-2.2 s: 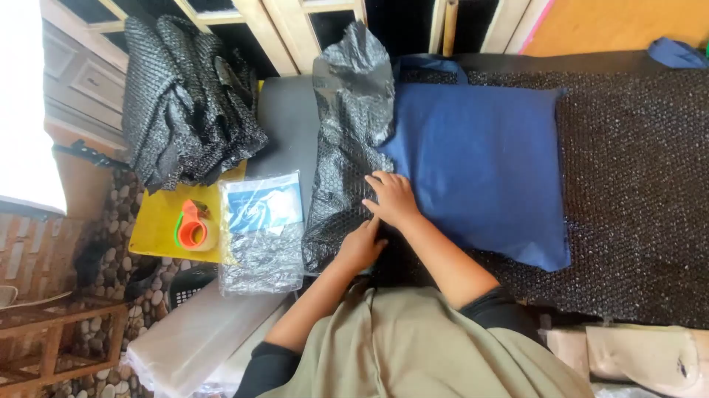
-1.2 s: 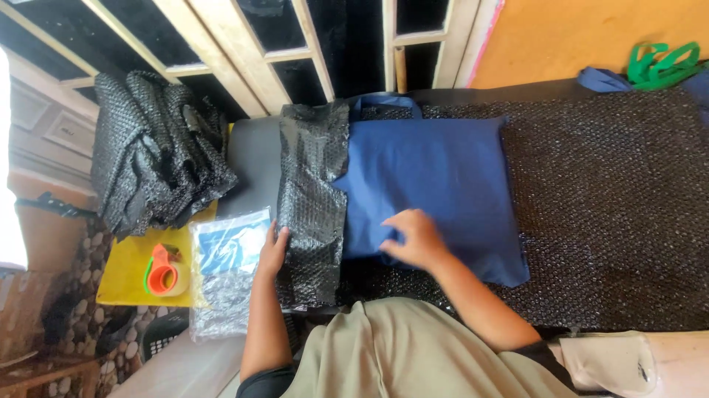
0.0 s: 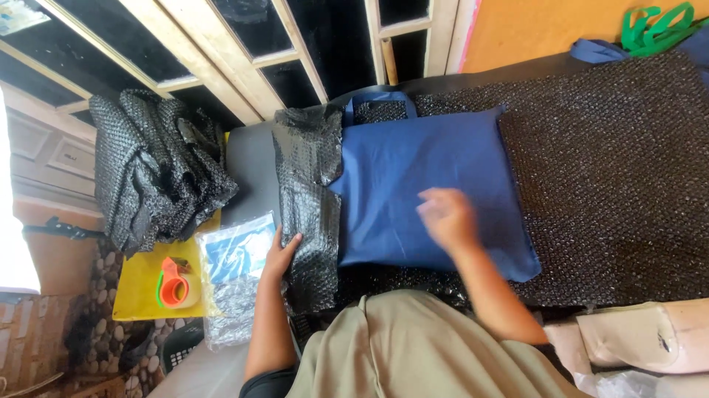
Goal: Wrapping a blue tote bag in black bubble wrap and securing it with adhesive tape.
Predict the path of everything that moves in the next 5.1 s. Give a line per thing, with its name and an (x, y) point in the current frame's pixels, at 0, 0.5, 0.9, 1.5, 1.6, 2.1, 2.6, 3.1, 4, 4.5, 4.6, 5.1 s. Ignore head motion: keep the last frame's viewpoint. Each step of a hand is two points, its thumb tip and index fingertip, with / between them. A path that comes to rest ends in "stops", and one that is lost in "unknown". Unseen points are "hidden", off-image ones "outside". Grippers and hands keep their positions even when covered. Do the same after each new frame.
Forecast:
black bubble wrap sheet: (582, 182) (581, 178) (575, 179) (600, 176) (597, 174) (603, 177) (429, 177) (399, 189) (389, 189) (374, 191) (372, 192) (379, 184)
left hand: (303, 232)/(282, 225) (309, 232)/(279, 217) (322, 239)/(307, 209) (335, 238)/(327, 210) (334, 237)/(328, 210) (361, 231)/(335, 207) (301, 229)/(330, 207) (314, 223)/(311, 225) (306, 223)/(308, 222) stops
right hand: (424, 203)/(424, 195) (504, 210)/(503, 205) (498, 212)/(504, 215) (532, 193)/(522, 206) (599, 202)/(602, 203) (652, 230)/(679, 257) (376, 273)/(384, 270) (375, 290)/(360, 283) (358, 302)/(355, 303) (459, 258)/(470, 253) (475, 263)/(490, 258) (494, 213)/(500, 211)

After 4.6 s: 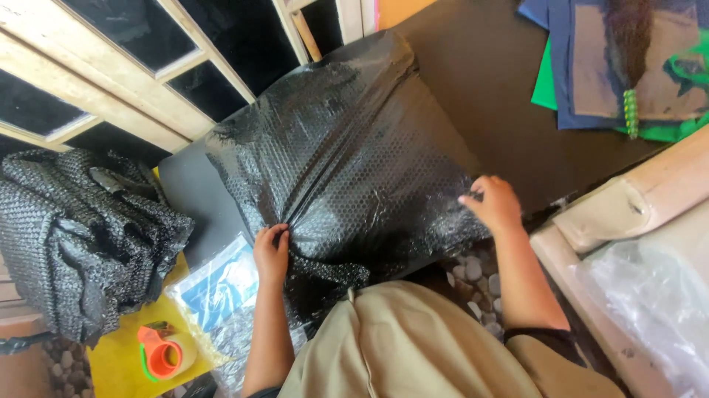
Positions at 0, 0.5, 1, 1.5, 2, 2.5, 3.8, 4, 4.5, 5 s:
blue tote bag: (382, 154) (382, 154) (382, 154) (382, 154) (382, 154) (382, 154) (323, 59) (308, 64) (319, 63) (319, 63)
black bubble wrap sheet: (343, 171) (344, 164) (347, 168) (343, 165) (355, 150) (359, 161) (381, 139) (384, 137) (391, 126) (388, 137)
left hand: (286, 233)/(285, 228) (287, 234)/(285, 226) (289, 230)/(285, 223) (288, 229)/(284, 222) (287, 227)/(276, 218) (279, 218)/(274, 200) (310, 179)/(281, 182) (317, 173)/(286, 177) (340, 196)/(319, 187) (344, 237)/(326, 236)
right hand: (463, 202)/(475, 192) (466, 148)/(469, 145) (385, 60)/(394, 59) (384, 45)/(386, 48) (306, 212)/(289, 197) (291, 200)/(283, 197) (476, 98)/(495, 90) (477, 99)/(495, 87) (478, 110)/(499, 86) (470, 163)/(495, 109)

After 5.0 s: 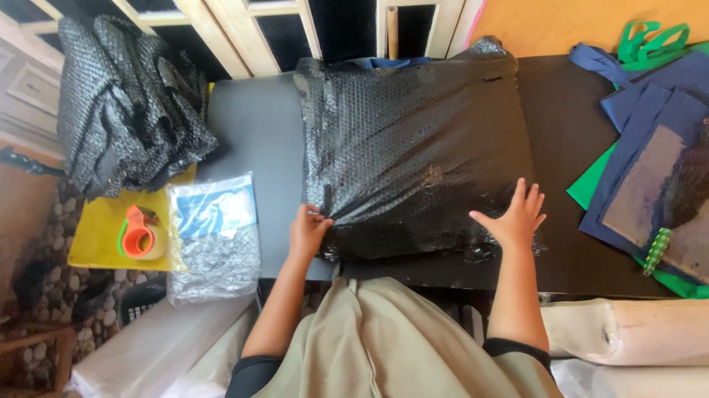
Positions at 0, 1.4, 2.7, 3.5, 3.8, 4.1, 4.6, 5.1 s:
orange tape dispenser with tape roll: (141, 237) (143, 234) (340, 233) (339, 247) (338, 250) (340, 248) (358, 252) (380, 263)
left hand: (332, 222)/(316, 213) (172, 247)/(157, 241) (336, 266)/(339, 255) (332, 269)/(333, 263) (321, 268)/(324, 269) (320, 264)/(323, 268) (336, 265)/(338, 269) (358, 272)/(356, 277)
right hand: (472, 216)/(522, 180) (371, 228)/(368, 203) (361, 206)/(367, 199) (361, 226)/(365, 224) (392, 216)/(396, 214) (413, 236)/(412, 236) (456, 274)/(455, 276) (461, 285)/(464, 288)

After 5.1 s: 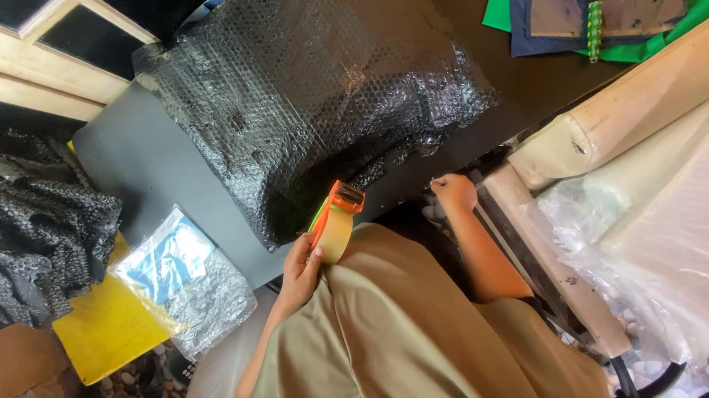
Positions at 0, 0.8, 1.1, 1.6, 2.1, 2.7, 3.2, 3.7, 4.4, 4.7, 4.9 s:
orange tape dispenser with tape roll: (335, 223) (363, 213) (370, 208) (367, 209) (353, 221) (322, 234) (310, 237) (310, 237) (289, 255) (290, 250) (293, 251)
strip of clear tape: hidden hidden hidden hidden hidden hidden hidden (323, 212) (323, 190) stops
left hand: (320, 245)/(323, 249) (348, 232)/(351, 236) (357, 227)/(359, 230) (355, 232)/(358, 233) (353, 248)/(355, 239) (324, 260)/(316, 260) (315, 265)/(305, 260) (310, 268)/(295, 262) (274, 283)/(270, 284) (275, 276)/(271, 282) (277, 274)/(272, 278)
right hand: (431, 184)/(435, 185) (447, 176)/(448, 181) (444, 175)/(448, 182) (473, 162)/(470, 174) (365, 188)/(366, 183) (334, 203)/(334, 199) (314, 215)/(319, 206) (329, 206)/(330, 202) (324, 163)/(339, 155) (326, 166)/(340, 157) (326, 170)/(337, 162)

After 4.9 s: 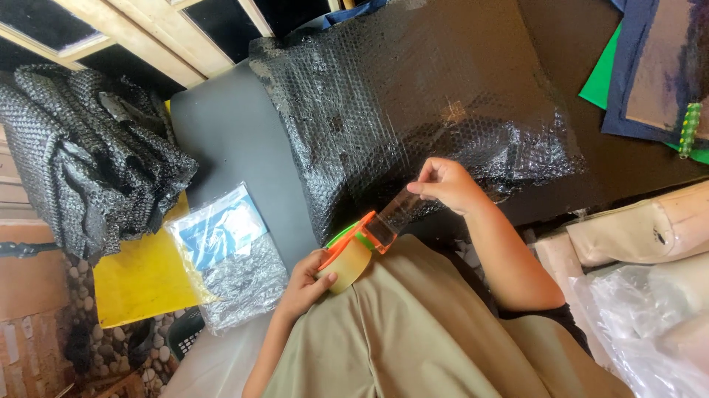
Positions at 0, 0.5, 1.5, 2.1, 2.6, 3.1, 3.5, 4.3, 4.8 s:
orange tape dispenser with tape roll: (354, 254) (355, 255) (258, 241) stops
strip of clear tape: (402, 206) (390, 225) (415, 137) (364, 114) (348, 112) (314, 120) (315, 121) (309, 119) (311, 116)
left hand: (337, 272)/(330, 275) (344, 274)/(330, 278) (281, 242)/(257, 239) (333, 150)/(337, 149) (325, 148)/(315, 159) (327, 152)/(319, 161) (327, 153)/(319, 163) (308, 145)/(299, 132) (320, 140)/(304, 120)
right hand: (408, 188)/(420, 183) (383, 216)/(393, 218) (431, 106)/(431, 107) (370, 97)/(373, 102) (351, 98)/(358, 102) (311, 117)/(322, 110) (311, 127)/(324, 112) (304, 153)/(299, 137) (320, 162)/(315, 116)

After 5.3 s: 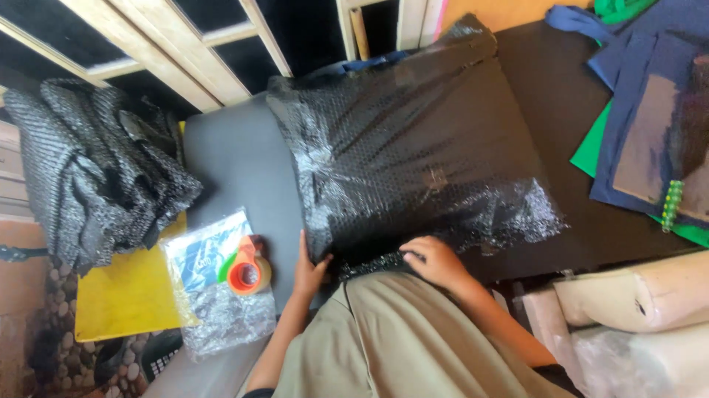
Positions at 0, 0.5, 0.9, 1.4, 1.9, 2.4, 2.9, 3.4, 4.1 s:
black bubble wrap sheet: (412, 155) (408, 160) (409, 163) (407, 163) (409, 165) (407, 174) stops
orange tape dispenser with tape roll: (246, 271) (246, 271) (246, 271) (246, 271) (246, 271) (250, 271) (248, 268) (291, 291) (431, 339)
left hand: (337, 257)/(302, 230) (323, 246)/(309, 240) (312, 274)/(310, 269) (376, 247)/(370, 249) (373, 259)/(366, 247) (274, 283)/(233, 275) (270, 282)/(217, 262) (293, 336)/(268, 275) (441, 390)/(417, 318)
right hand: (407, 256)/(401, 250) (442, 230)/(440, 214) (458, 233)/(450, 219) (505, 212)/(504, 205) (513, 231)/(505, 226) (458, 277)/(451, 272) (414, 307)/(410, 297) (411, 304)/(412, 295) (476, 349)/(482, 354)

